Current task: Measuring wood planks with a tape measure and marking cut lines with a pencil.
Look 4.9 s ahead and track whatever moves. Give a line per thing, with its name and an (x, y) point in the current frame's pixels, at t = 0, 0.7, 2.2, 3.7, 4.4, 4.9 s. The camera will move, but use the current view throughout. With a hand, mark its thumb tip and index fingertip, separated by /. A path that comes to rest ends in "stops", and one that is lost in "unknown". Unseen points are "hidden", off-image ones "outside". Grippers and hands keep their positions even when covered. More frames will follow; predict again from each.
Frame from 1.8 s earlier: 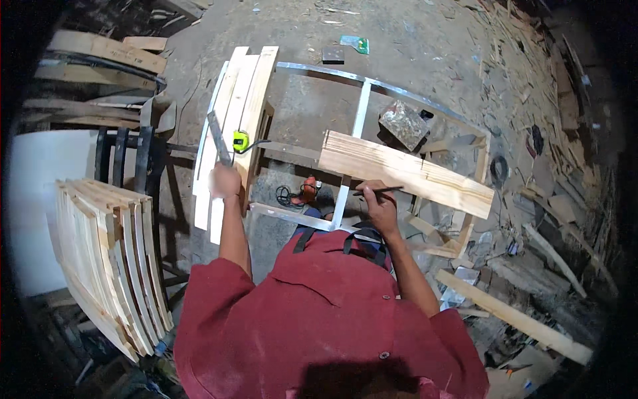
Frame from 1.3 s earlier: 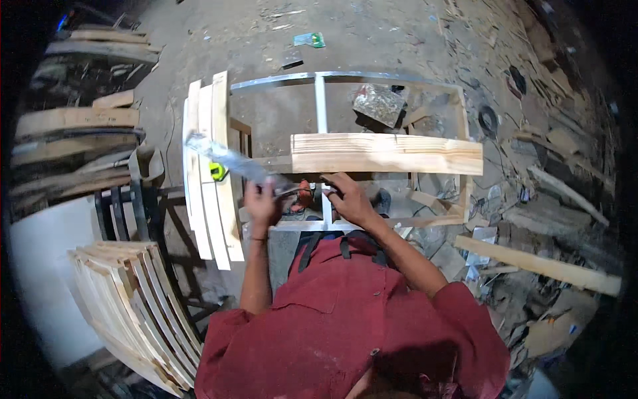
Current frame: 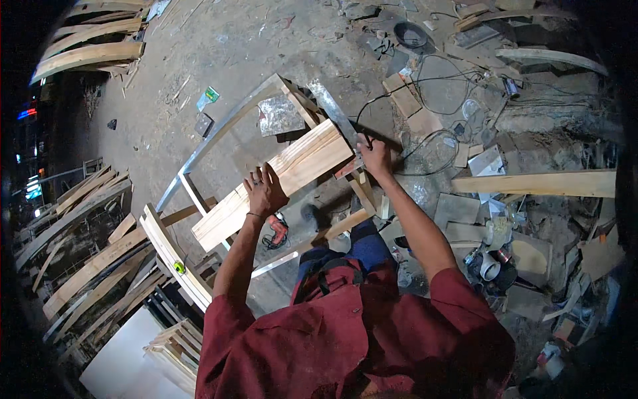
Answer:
metal try square: (339, 122) (334, 124) (305, 149) stops
dark pencil: (367, 141) (359, 141) (341, 178) (337, 179) stops
left hand: (284, 193)/(267, 164) (281, 193)/(266, 166) (307, 164)/(297, 144) stops
right hand: (361, 146)/(364, 139) (358, 144)/(362, 136) (328, 181)/(332, 186) (325, 182)/(329, 188) stops

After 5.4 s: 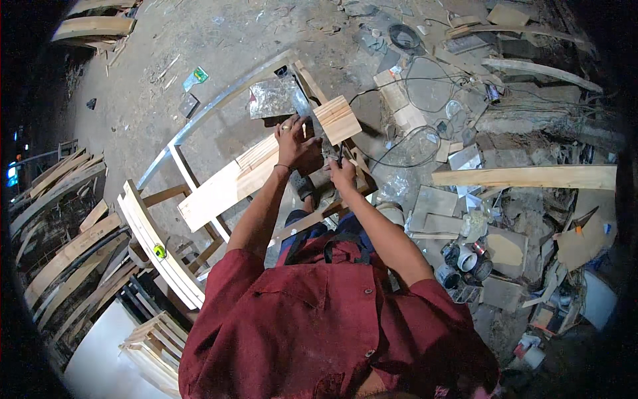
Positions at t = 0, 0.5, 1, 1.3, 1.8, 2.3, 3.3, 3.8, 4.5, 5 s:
metal try square: (312, 125) (311, 118) (311, 117) (311, 116) (313, 121) (308, 123) (295, 132) stops
dark pencil: (339, 158) (370, 142) (327, 118) (328, 122) (354, 161) (337, 155) (323, 163) stops
left hand: (318, 139)/(306, 118) (318, 139)/(306, 117) (313, 135)/(304, 116) (311, 130)/(304, 114) (314, 135)/(303, 115) (313, 141)/(303, 116) (300, 149)/(289, 124) stops
right hand: (330, 156)/(331, 166) (352, 140)/(359, 146) (326, 120)/(322, 109) (326, 122)/(324, 115) (349, 162)/(351, 164) (327, 156)/(336, 156) (312, 164)/(319, 167) stops

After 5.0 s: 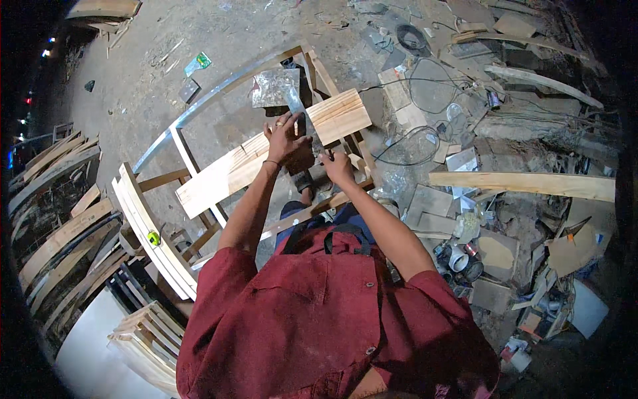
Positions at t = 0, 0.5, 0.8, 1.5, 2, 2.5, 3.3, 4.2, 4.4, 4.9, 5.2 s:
metal try square: (303, 120) (306, 118) (301, 120) (307, 119) (307, 123) (303, 120) (189, 193) (186, 188) stops
dark pencil: (330, 155) (332, 153) (338, 137) (318, 118) (350, 166) (334, 153) (216, 218) stops
left hand: (307, 139)/(299, 114) (310, 139)/(300, 113) (308, 139)/(299, 114) (297, 129)/(300, 112) (308, 136)/(300, 113) (295, 141)/(277, 123) (179, 199)/(169, 189) (186, 195)/(180, 183) stops
right hand: (319, 156)/(327, 160) (321, 154)/(328, 155) (329, 134)/(333, 132) (315, 119)/(314, 112) (341, 167)/(347, 169) (318, 154)/(320, 154) (208, 219)/(210, 217) stops

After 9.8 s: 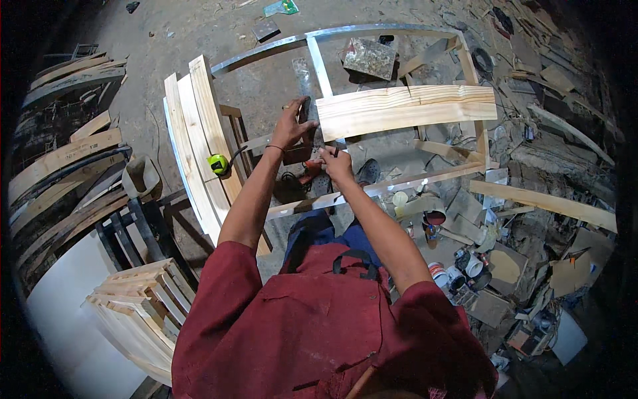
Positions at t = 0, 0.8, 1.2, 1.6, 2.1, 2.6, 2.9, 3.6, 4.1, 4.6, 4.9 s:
metal try square: (309, 106) (309, 106) (312, 106) (311, 107) (305, 105) (234, 204) (236, 215) (234, 220) stops
dark pencil: (333, 152) (354, 138) (330, 114) (327, 114) (356, 195) (395, 206) (399, 196) (498, 181) (497, 203) (493, 204) (500, 197)
bundle of pale wood planks: (409, 106) (409, 106) (409, 106) (409, 106) (409, 106) (409, 106) (409, 106) (418, 107) (428, 126) (425, 100) (420, 101)
left hand: (316, 123)/(308, 98) (316, 124)/(306, 98) (318, 123)/(308, 97) (317, 122)/(307, 96) (313, 118)/(304, 97) (212, 202)/(213, 201) (222, 212)/(216, 216) (422, 126)/(429, 91) (434, 145)/(429, 105) (430, 86)/(425, 80) (426, 101)/(421, 79)
right hand: (320, 149)/(318, 149) (343, 132)/(346, 133) (324, 117)/(327, 107) (322, 121)/(324, 115) (359, 194)/(359, 198) (398, 204)/(392, 205) (403, 198)/(400, 196) (497, 180)/(494, 181) (495, 199)/(493, 202) (491, 200)/(491, 202) (496, 193)/(495, 195)

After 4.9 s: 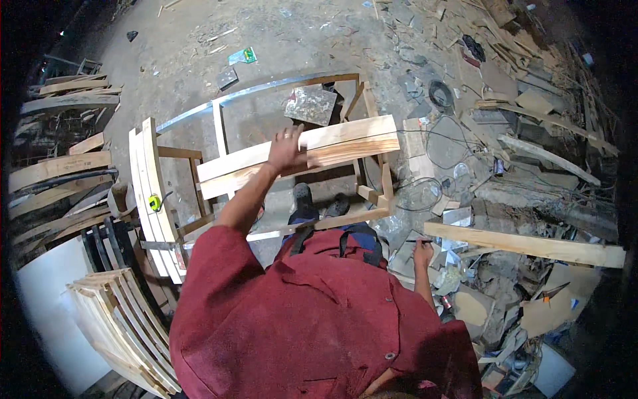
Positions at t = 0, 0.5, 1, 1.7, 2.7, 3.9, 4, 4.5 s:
metal try square: (162, 245) (162, 245) (162, 245) (162, 245) (142, 246) (383, 118) stops
dark pencil: (423, 241) (411, 250) (416, 247) (411, 254) (393, 188) (403, 144) stops
bundle of pale wood planks: (301, 153) (302, 166) (299, 178) (294, 166) (294, 166) (311, 161) stops
left hand: (306, 152)/(303, 131) (300, 177)/(307, 155) (305, 187)/(306, 164) (273, 156)/(265, 146) (166, 235)/(146, 234) (342, 161)/(333, 140) stops
right hand: (418, 237)/(416, 239) (408, 247)/(407, 249) (414, 247)/(413, 250) (407, 251)/(406, 253) (388, 185)/(386, 181) (399, 140)/(399, 141) stops

